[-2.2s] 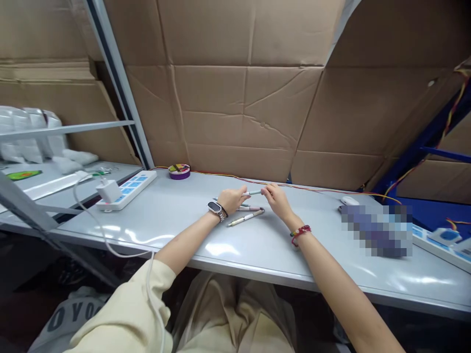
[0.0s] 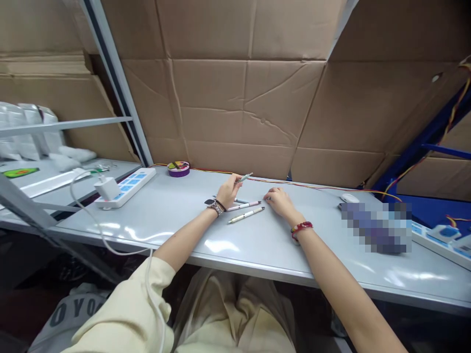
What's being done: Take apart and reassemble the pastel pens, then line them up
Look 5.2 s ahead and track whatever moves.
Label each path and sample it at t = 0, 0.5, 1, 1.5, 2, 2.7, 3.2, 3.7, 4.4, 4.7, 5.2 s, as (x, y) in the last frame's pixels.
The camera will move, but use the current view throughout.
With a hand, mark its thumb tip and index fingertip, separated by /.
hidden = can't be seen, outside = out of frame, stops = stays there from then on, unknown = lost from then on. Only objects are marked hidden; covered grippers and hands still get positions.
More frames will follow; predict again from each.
pastel blue pen: (243, 178) (241, 196) hidden hidden hidden hidden hidden hidden hidden hidden hidden
pastel pink pen: (244, 206) (243, 205) (250, 196) (250, 195) (251, 194) (253, 191) (245, 197) (243, 200) hidden hidden hidden
pastel cream pen: (246, 215) (246, 215) (246, 215) (246, 215) (246, 215) (246, 215) (246, 215) (246, 215) (254, 197) (253, 198) (254, 193)
left hand: (240, 183)/(243, 179) (241, 194)/(241, 192) (251, 202)/(248, 196) (250, 198)/(251, 193) (249, 197)/(249, 193) (250, 196)/(258, 191) (249, 198)/(246, 198) (248, 202)/(247, 200) (251, 196)/(250, 200) (252, 198)/(247, 199) (252, 196)/(249, 195)
right hand: (268, 199)/(264, 201) (259, 202)/(257, 202) (260, 188)/(260, 200) (259, 194)/(257, 193) (259, 192)/(257, 192) (259, 192)/(258, 190) (274, 196)/(275, 192) (271, 201)/(272, 198) (262, 187)/(267, 202) (260, 190)/(265, 202) (262, 185)/(265, 200)

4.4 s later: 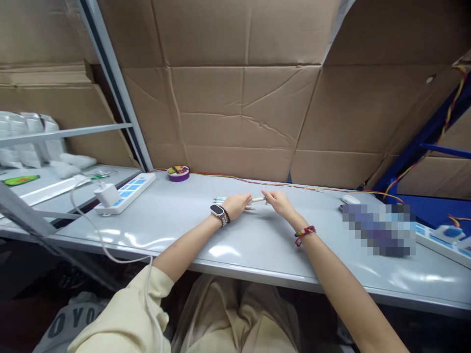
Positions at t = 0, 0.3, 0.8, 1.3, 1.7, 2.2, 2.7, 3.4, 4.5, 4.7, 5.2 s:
pastel cream pen: (255, 200) (253, 201) (254, 197) (253, 197) (251, 200) (249, 198) (246, 200) (246, 211) (239, 211) stops
pastel green pen: (219, 199) (219, 199) (219, 199) (219, 199) (219, 199) (219, 199) (219, 199) (219, 199) (233, 196) (235, 189) (245, 188)
left hand: (251, 199)/(250, 203) (252, 201)/(248, 203) (252, 199)/(249, 198) (252, 200)/(248, 199) (252, 205)/(248, 201) (251, 202)/(250, 200) (249, 198)/(256, 191) (254, 215)/(253, 210) (230, 194)/(229, 191) (233, 191)/(231, 189) (238, 188)/(240, 192)
right hand: (262, 190)/(268, 206) (260, 193)/(265, 205) (262, 188)/(266, 203) (260, 195)/(259, 197) (260, 200)/(258, 199) (261, 198)/(262, 197) (265, 196)/(263, 194) (263, 206)/(259, 205) (270, 197)/(268, 198) (270, 190)/(268, 189) (266, 187)/(265, 185)

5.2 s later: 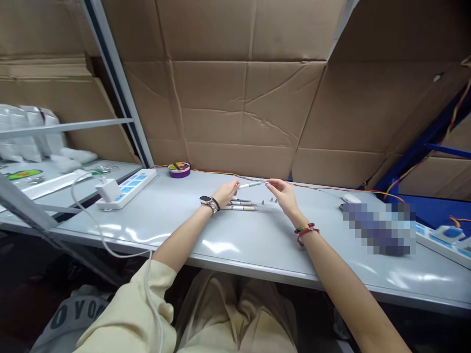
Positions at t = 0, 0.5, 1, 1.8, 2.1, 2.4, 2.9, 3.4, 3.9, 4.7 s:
left hand: (239, 186)/(241, 189) (241, 187)/(242, 190) (244, 189)/(243, 192) (245, 190)/(244, 193) (244, 189)/(243, 196) (243, 189)/(242, 196) (242, 189)/(240, 196) (244, 194)/(239, 197) (243, 190)/(242, 197) (237, 191)/(235, 189)
right hand: (268, 184)/(267, 182) (266, 186)/(264, 184) (264, 188)/(263, 187) (266, 186)/(265, 194) (264, 188)/(266, 197) (263, 190)/(262, 190) (261, 192)/(260, 190) (263, 189)/(264, 201) (264, 188)/(266, 199) (264, 195)/(264, 198)

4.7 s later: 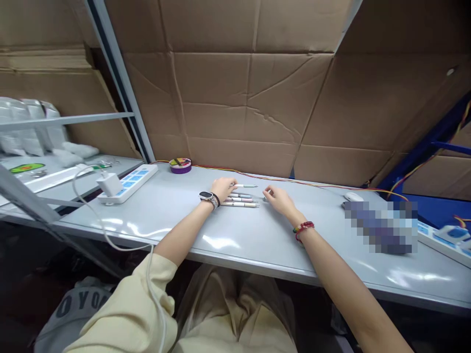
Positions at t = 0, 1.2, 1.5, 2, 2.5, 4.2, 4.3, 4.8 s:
pastel blue pen: (238, 195) (244, 182) (249, 185) (251, 189) (252, 193) (246, 196) stops
pastel pink pen: (239, 200) (239, 200) (239, 200) (239, 200) (239, 200) (244, 199) (244, 199) (247, 187)
left hand: (238, 187)/(236, 185) (242, 181)/(241, 183) (246, 186)/(244, 186) (248, 189)/(247, 190) (251, 192)/(248, 192) (248, 199)/(240, 198) (247, 196)/(241, 196) (246, 188)/(242, 189)
right hand: (264, 191)/(265, 195) (267, 182)/(266, 181) (264, 184)/(264, 183) (261, 187)/(261, 194) (261, 187)/(261, 197) (269, 195)/(271, 190) (269, 194)/(270, 190) (264, 186)/(263, 185)

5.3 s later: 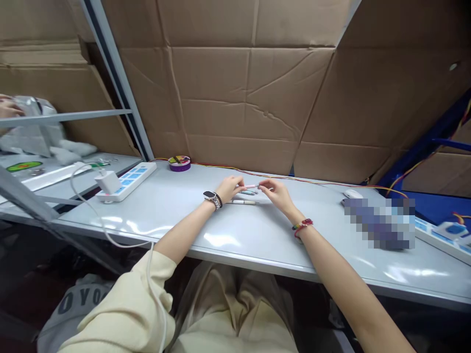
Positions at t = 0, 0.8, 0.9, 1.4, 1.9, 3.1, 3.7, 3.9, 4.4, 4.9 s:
pastel cream pen: (241, 202) (241, 202) (241, 202) (241, 202) (241, 202) (246, 192) (249, 190) stops
right hand: (260, 186)/(259, 186) (260, 186)/(261, 194) (259, 188)/(259, 191) (259, 187)/(266, 199) (261, 182)/(262, 197) (269, 190)/(267, 190) (260, 189)/(260, 186) (259, 189)/(259, 187) (258, 190)/(257, 188) (258, 192)/(258, 195)

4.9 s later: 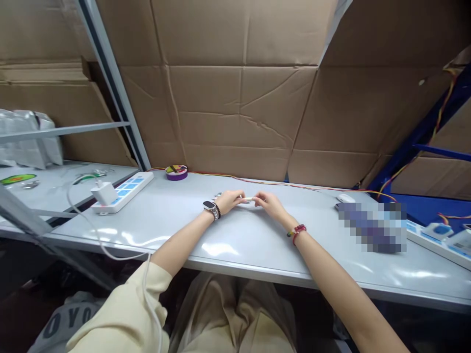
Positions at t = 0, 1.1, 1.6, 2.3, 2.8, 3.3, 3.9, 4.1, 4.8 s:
right hand: (254, 199)/(254, 203) (253, 198)/(256, 213) (253, 202)/(252, 202) (252, 200)/(253, 209) (251, 205)/(253, 204) (251, 204)/(252, 203) (251, 204)/(251, 203) (251, 204)/(252, 203) (249, 202)/(252, 208)

